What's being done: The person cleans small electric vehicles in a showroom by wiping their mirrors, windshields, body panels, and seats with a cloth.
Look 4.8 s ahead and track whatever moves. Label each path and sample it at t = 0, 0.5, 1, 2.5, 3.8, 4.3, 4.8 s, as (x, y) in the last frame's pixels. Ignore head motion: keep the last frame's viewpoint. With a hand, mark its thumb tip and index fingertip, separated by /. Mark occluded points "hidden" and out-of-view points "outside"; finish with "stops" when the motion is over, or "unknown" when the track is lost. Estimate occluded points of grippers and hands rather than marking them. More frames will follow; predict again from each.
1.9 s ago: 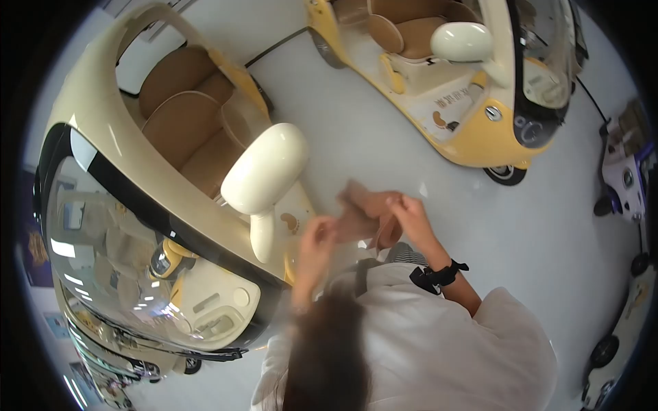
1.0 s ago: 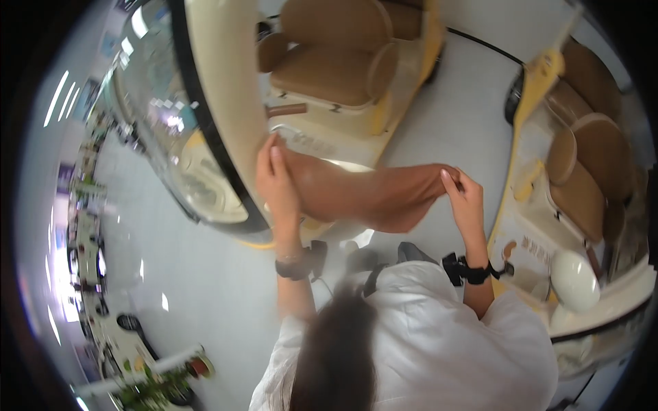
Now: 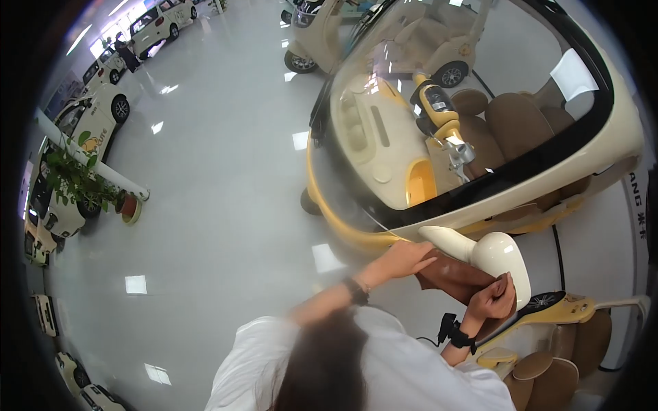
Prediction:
brown cleaning cloth: (455, 278) (363, 208) (291, 172) (86, 217) (56, 234) (49, 246) (50, 232)
left hand: (434, 260)/(428, 253) (329, 214)/(319, 212) (266, 165)/(262, 164) (80, 239)/(80, 242) (53, 240)/(55, 241) (52, 257)/(53, 258) (50, 244)/(50, 245)
right hand: (503, 279)/(509, 273) (411, 179)/(414, 169) (326, 143)/(329, 139) (92, 188)/(92, 192) (59, 225)/(59, 227) (45, 233)/(45, 235) (50, 218)/(51, 219)

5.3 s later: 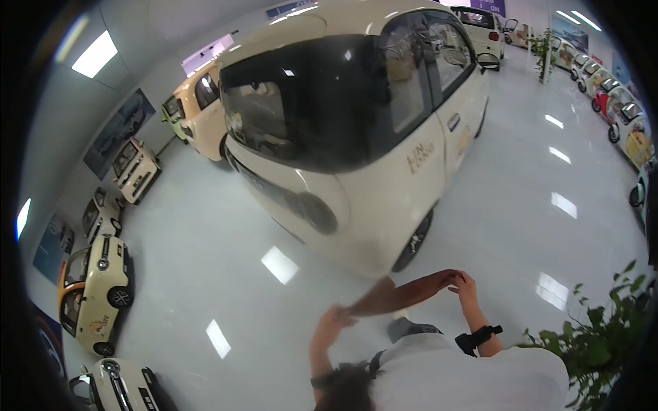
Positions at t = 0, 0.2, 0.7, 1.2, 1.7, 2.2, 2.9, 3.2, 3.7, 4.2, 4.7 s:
brown cleaning cloth: (399, 295) (363, 267) (316, 119) (318, 60) (319, 80) (317, 99) (329, 128) (332, 152) (336, 193) (319, 214) (268, 208)
left hand: (345, 313)/(346, 313) (311, 290)/(313, 293) (246, 142)/(240, 136) (290, 58)/(274, 49) (293, 74)/(278, 65) (298, 95)/(285, 86) (308, 142)/(294, 131) (315, 165)/(303, 154) (316, 196)/(306, 181) (293, 212)/(291, 202) (240, 198)/(238, 194)
right hand: (457, 275)/(451, 271) (408, 229)/(404, 225) (352, 94)/(351, 80) (335, 30)/(342, 15) (346, 51)/(351, 36) (348, 68)/(351, 52) (350, 119)/(358, 106) (355, 143)/(363, 134) (370, 203)/(370, 186) (357, 223)/(358, 222) (317, 213)/(322, 212)

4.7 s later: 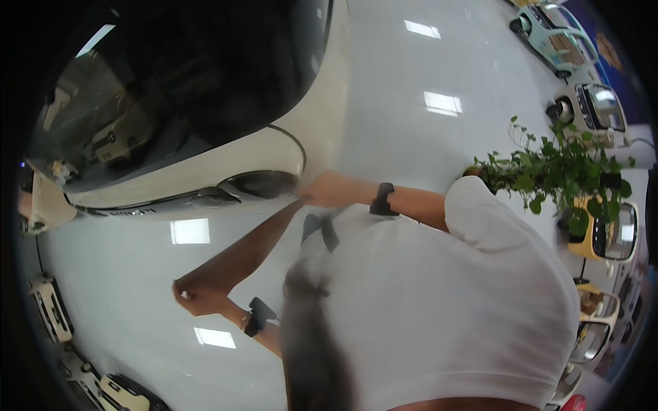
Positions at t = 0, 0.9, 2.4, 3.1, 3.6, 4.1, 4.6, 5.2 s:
brown cleaning cloth: (239, 259) (395, 81) (372, 11) outside outside (365, 35) (421, 174) (435, 337)
left hand: (185, 284)/(174, 282) (335, 39)/(325, 21) (330, 19)/(328, 14) (322, 42)/(317, 42) (350, 36)/(340, 32) (384, 86)/(378, 86) (463, 207)/(458, 214) (485, 329)/(484, 328)
right hand: (305, 204)/(308, 196) (428, 101)/(430, 105) (388, 6)/(392, 10) outside outside (342, 10)/(338, 10) (369, 166)/(371, 153) (364, 349)/(362, 341)

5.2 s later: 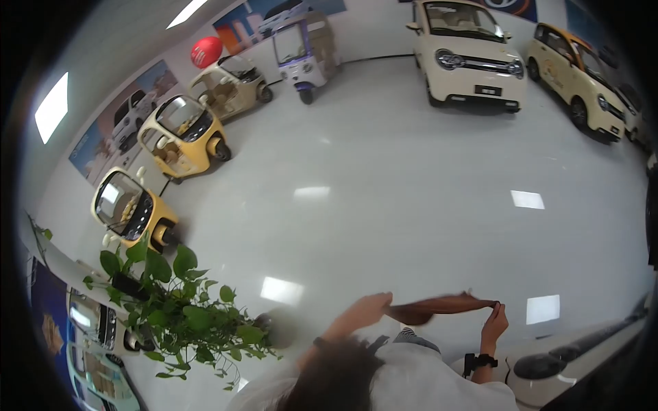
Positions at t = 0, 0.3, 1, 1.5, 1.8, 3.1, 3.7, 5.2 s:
brown cleaning cloth: (440, 307) (386, 245) (296, 204) (271, 162) (248, 154) (172, 197) (145, 220) (128, 209)
left hand: (387, 305)/(386, 303) (340, 253)/(340, 248) (251, 215)/(251, 213) (238, 182)/(237, 182) (218, 176)/(216, 176) (164, 216)/(164, 219) (141, 235)/(143, 240) (127, 219)/(128, 220)
right hand: (498, 304)/(495, 308) (434, 243)/(433, 243) (342, 182)/(342, 182) (299, 144)/(298, 143) (268, 134)/(268, 135) (177, 182)/(177, 183) (145, 206)/(145, 207) (130, 199)/(130, 199)

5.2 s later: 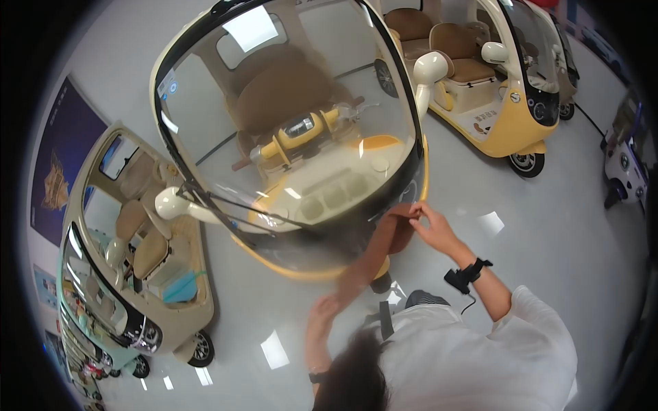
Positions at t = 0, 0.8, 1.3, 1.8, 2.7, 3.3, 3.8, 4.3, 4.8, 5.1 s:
brown cleaning cloth: (372, 257) (327, 134) (351, 52) (399, 121) (306, 156) (292, 239) (332, 245) (391, 201) (396, 197) (357, 209)
left hand: (337, 305)/(332, 293) (303, 183)/(308, 190) (327, 54)/(318, 57) (374, 123)/(370, 127) (291, 209)/(287, 214) (295, 277)/(299, 288) (320, 279)/(319, 288) (378, 221)/(376, 230) (378, 220)/(382, 224) (347, 252)/(353, 255)
right hand: (413, 220)/(413, 213) (306, 100)/(292, 74) (352, 20)/(361, 3) (404, 107)/(412, 90) (290, 135)/(278, 112) (279, 225)/(264, 206) (338, 239)/(325, 233) (407, 191)/(403, 177) (403, 176)/(401, 166) (352, 186)/(338, 175)

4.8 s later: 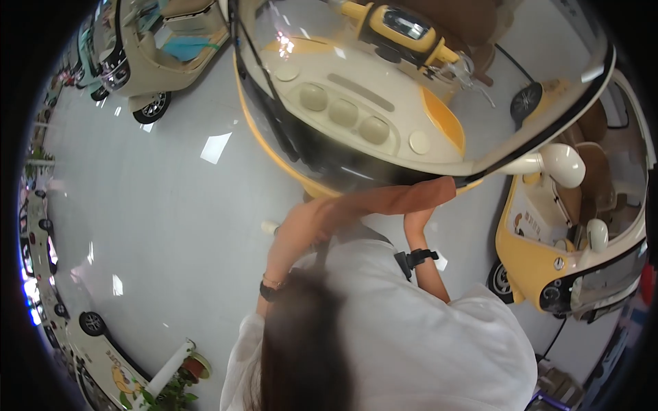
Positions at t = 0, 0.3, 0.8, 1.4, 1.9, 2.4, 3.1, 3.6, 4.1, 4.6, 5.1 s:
brown cleaning cloth: (380, 201) (323, 173) (201, 166) (152, 186) (140, 192) (125, 186) (113, 109) (97, 87) (111, 29) (119, 12) hidden
black windshield wiper: (255, 57) (255, 57) (241, 22) (243, 15) (252, 14) (246, 12) (204, 11) (204, 11) (204, 11) hidden hidden
left hand: (328, 207)/(328, 212) (261, 202)/(267, 208) (170, 185)/(176, 187) (146, 183)/(153, 188) (133, 201)/(141, 207) (118, 177)/(125, 181) (100, 103)/(103, 102) (77, 90)/(78, 94) (93, 61)/(97, 57) (101, 42)/(105, 41) unknown
right hand: (417, 188)/(430, 178) (357, 141)/(358, 116) (235, 74)/(239, 70) (226, 66)/(231, 65) (235, 71)/(244, 71) (228, 65)/(234, 59) (129, 102)/(130, 102) (129, 68)/(129, 70) (126, 9)/(124, 4) outside unknown

